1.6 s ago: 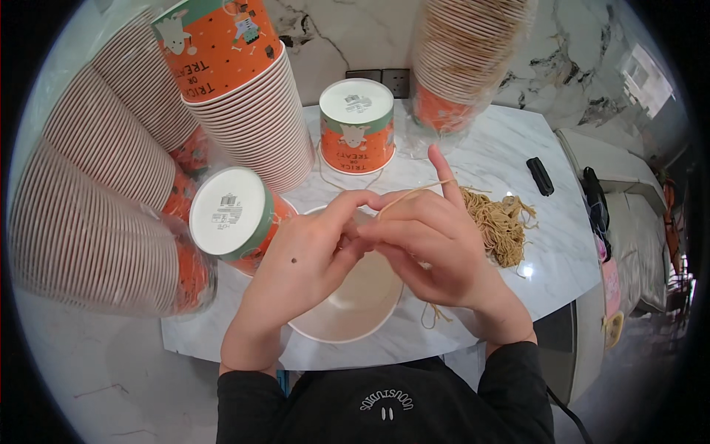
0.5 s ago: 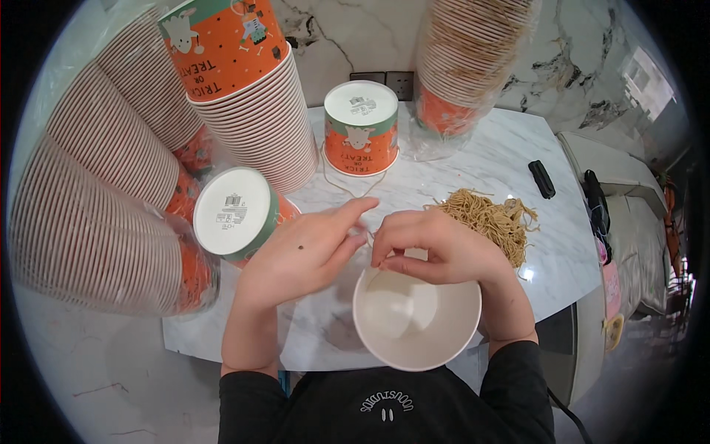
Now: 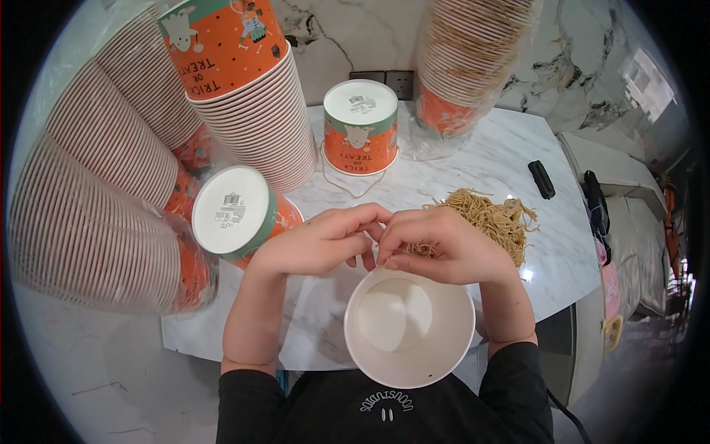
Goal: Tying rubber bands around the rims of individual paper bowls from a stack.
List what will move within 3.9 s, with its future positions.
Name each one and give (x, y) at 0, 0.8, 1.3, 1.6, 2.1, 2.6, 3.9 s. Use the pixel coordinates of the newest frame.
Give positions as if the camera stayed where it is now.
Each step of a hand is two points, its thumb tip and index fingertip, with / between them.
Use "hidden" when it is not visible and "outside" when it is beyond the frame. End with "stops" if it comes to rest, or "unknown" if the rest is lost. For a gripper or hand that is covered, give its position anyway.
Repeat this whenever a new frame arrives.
orange Halloween paper bucket with white interior: (409, 322) (398, 314) (391, 317) (386, 308) (388, 305) (388, 304) (394, 303)
thin tan twine strand: (374, 245) (346, 236) (362, 238) (366, 236) (368, 225) (368, 226) (374, 224)
left hand: (365, 248)/(395, 223) (335, 244)/(320, 237) (345, 244)/(364, 219) (362, 247)/(370, 210) (360, 218)/(362, 197) (369, 232)/(365, 214) (369, 232)/(366, 221)
right hand: (393, 268)/(388, 263) (375, 240)/(371, 240) (370, 243)/(366, 237) (374, 234)/(376, 212) (377, 234)/(374, 223) (378, 235)/(380, 220) (384, 236)/(385, 228)

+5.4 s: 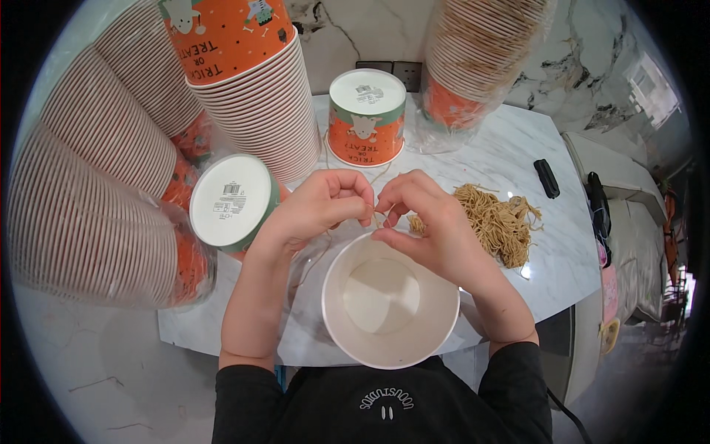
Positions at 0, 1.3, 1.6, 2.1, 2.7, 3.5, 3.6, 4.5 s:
orange Halloween paper bucket with white interior: (390, 300) (396, 287) stops
thin tan twine strand: (375, 216) (392, 198) (395, 196) (395, 197) (395, 197) (391, 199) stops
left hand: (366, 211)/(367, 207) (387, 192)/(384, 186) (389, 194)/(386, 186) (391, 193)/(385, 185) (383, 202)/(381, 193) (383, 203)/(381, 201) stops
right hand: (381, 237)/(385, 214) (400, 193)/(402, 187) (401, 189)/(404, 185) (402, 196)/(404, 189) (404, 193)/(401, 190) (403, 204)/(402, 197) stops

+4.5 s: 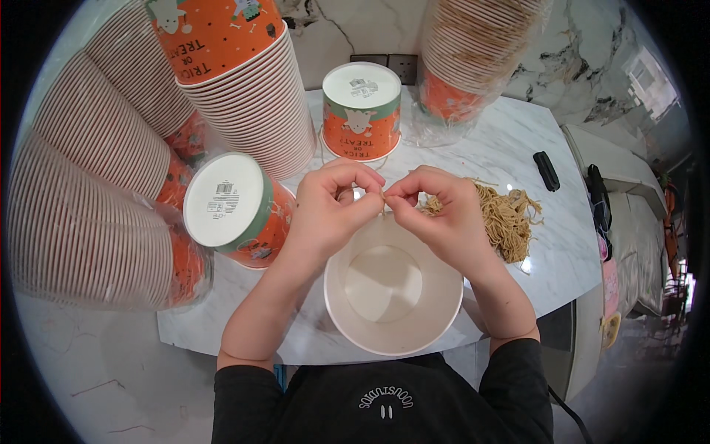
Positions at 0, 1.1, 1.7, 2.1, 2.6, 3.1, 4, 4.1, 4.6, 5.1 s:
thin tan twine strand: (383, 199) (379, 198) (379, 201) (378, 197) (374, 199) (375, 198) (366, 211) (366, 210) (375, 210) (381, 215)
left hand: (373, 199)/(374, 199) (368, 192)/(374, 198) (373, 192)/(372, 191) (368, 204)/(370, 185) (365, 191)/(360, 188) (373, 209)/(375, 195) (350, 208)/(351, 210) (353, 206)/(351, 208) (366, 206)/(361, 213) (374, 217)/(372, 209)
right hand: (395, 203)/(393, 195) (382, 213)/(386, 202) (381, 214)/(388, 205) (382, 210)/(389, 205) (382, 213)/(389, 207) (382, 215)/(389, 210) (382, 221)/(387, 214) (381, 221)/(386, 211) stops

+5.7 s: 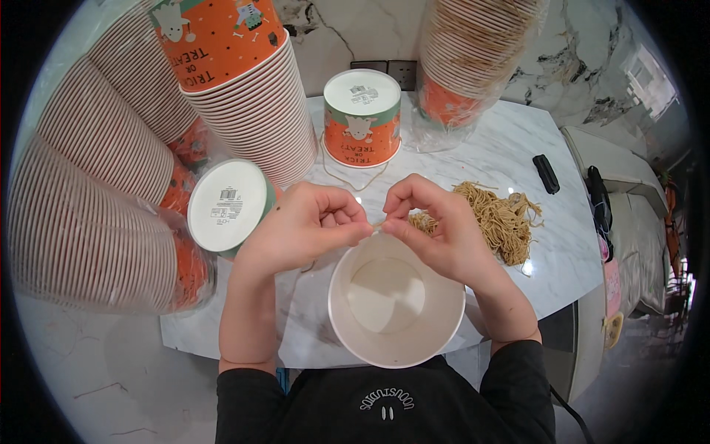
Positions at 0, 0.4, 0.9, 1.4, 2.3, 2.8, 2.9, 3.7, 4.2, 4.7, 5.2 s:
orange Halloween paper bucket with white interior: (396, 299) (395, 298) (398, 297) (398, 298) (385, 302) (386, 304) (386, 304) (390, 276) (393, 232) stops
thin tan twine strand: (376, 225) (371, 216) (373, 219) (375, 222) (354, 215) (345, 234) (355, 236) (363, 220) (377, 268) (414, 219) (419, 204)
left hand: (365, 231)/(357, 234) (352, 219)/(359, 211) (368, 211)/(365, 219) (369, 209)/(363, 222) (331, 191)/(308, 176) (315, 219)/(293, 203) (333, 228)/(315, 207) (323, 245)/(305, 224) (379, 255)/(383, 229) (346, 254)/(351, 244) (374, 240)/(374, 218)
right hand: (388, 226)/(392, 211) (389, 225)/(392, 209) (388, 227)/(390, 218) (388, 227)/(391, 219) (391, 233)/(390, 225) (379, 245)/(378, 232) (375, 246)/(373, 233) (403, 215)/(401, 207) (419, 242)/(405, 192) (464, 195)/(465, 194) (448, 212)/(442, 176)

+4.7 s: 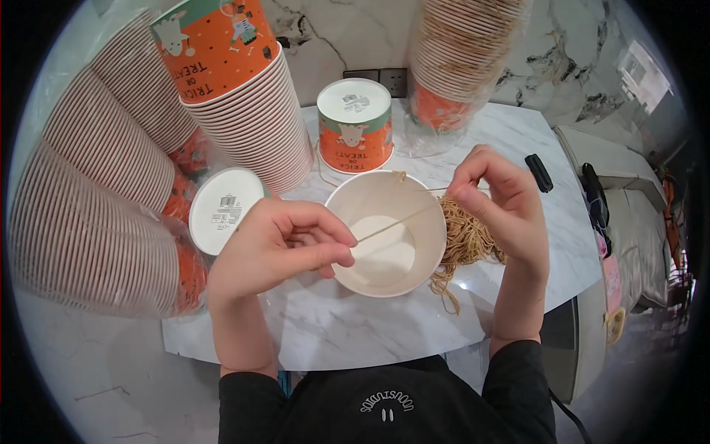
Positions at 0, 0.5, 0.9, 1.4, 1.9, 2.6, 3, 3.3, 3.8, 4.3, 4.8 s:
orange Halloween paper bucket with white interior: (385, 233) (385, 233) (385, 233) (385, 233) (365, 220) (361, 231) (368, 242) (359, 246) (363, 256) (361, 251) (350, 262)
thin tan twine strand: (405, 219) (410, 205) (391, 242) (388, 238) (421, 188) (397, 189) (399, 190) (384, 224) (425, 208) (408, 224) (386, 221)
left hand: (341, 253)/(347, 244) (368, 240)/(367, 219) (374, 241)/(367, 230) (366, 243)/(366, 224) (353, 261)/(373, 234) (367, 242)/(378, 213) (365, 225)/(382, 211) (369, 236)/(377, 231) (396, 246)/(395, 241) (396, 229)/(397, 221) (383, 243)/(391, 205)
right hand: (452, 194)/(453, 193) (438, 211)/(430, 177) (399, 253)/(396, 240) (396, 247)/(397, 238) (421, 245)/(421, 236) (400, 240)/(393, 230) (398, 238)/(401, 228) (405, 244)/(400, 231) (443, 212)/(436, 207) (412, 238)/(409, 216) (404, 226)/(399, 215)

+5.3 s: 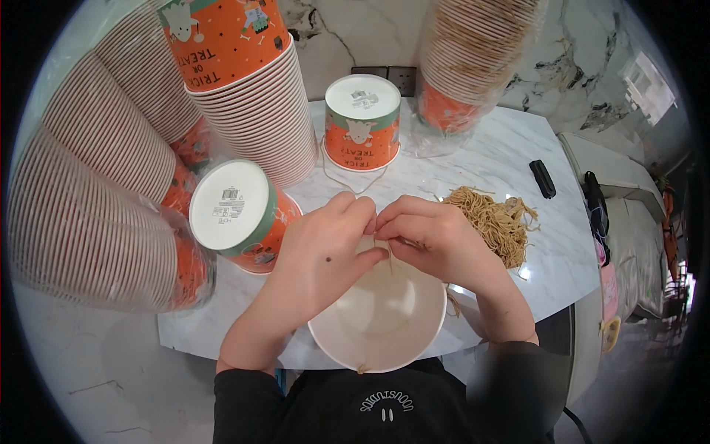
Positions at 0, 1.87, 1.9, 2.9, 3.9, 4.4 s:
thin tan twine strand: (383, 246) (361, 283) stops
left hand: (376, 249)/(367, 229) (375, 228)/(371, 201) (376, 229)/(370, 206) (375, 221)/(371, 231) (378, 220)/(378, 230) (371, 224)/(374, 229)
right hand: (394, 246)/(385, 238) (381, 236)/(378, 230) (381, 234)/(379, 228) (392, 234)/(385, 218) stops

